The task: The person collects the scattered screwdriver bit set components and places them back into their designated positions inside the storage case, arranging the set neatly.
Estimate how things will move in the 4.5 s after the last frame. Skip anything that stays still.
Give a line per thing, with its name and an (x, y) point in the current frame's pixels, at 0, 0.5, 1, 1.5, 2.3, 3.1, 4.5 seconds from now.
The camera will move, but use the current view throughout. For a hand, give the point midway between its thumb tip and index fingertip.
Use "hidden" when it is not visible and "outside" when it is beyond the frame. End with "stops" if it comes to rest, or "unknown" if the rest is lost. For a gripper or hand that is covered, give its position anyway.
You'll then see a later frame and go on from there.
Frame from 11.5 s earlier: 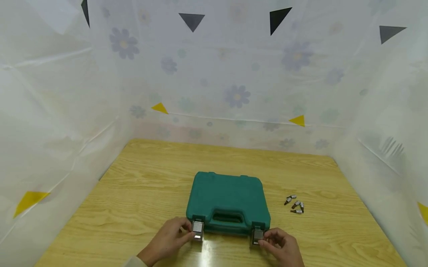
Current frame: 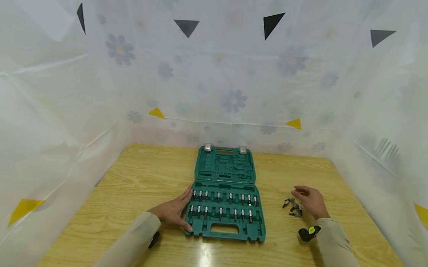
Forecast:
silver socket bit with dark tip: (291, 200) (291, 200) (290, 199) (287, 197) (286, 196) (285, 194) (250, 183)
right hand: (295, 189) (297, 194) (295, 195) (293, 195) (289, 197) (287, 189) (251, 180)

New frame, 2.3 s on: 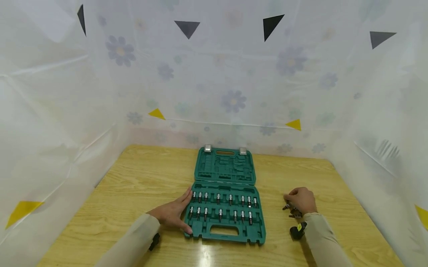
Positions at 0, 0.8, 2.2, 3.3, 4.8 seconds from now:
silver socket bit with dark tip: (286, 198) (285, 196) (250, 185) (214, 190) (211, 197)
right hand: (289, 199) (287, 191) (251, 181) (215, 189) (212, 196)

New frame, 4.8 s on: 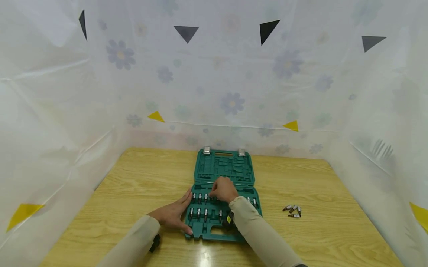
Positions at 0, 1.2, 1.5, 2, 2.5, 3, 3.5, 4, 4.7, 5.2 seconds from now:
right hand: (212, 197) (212, 193) (212, 193) (212, 194) (212, 194) (212, 194) (212, 193) (220, 185) (255, 180) (285, 186)

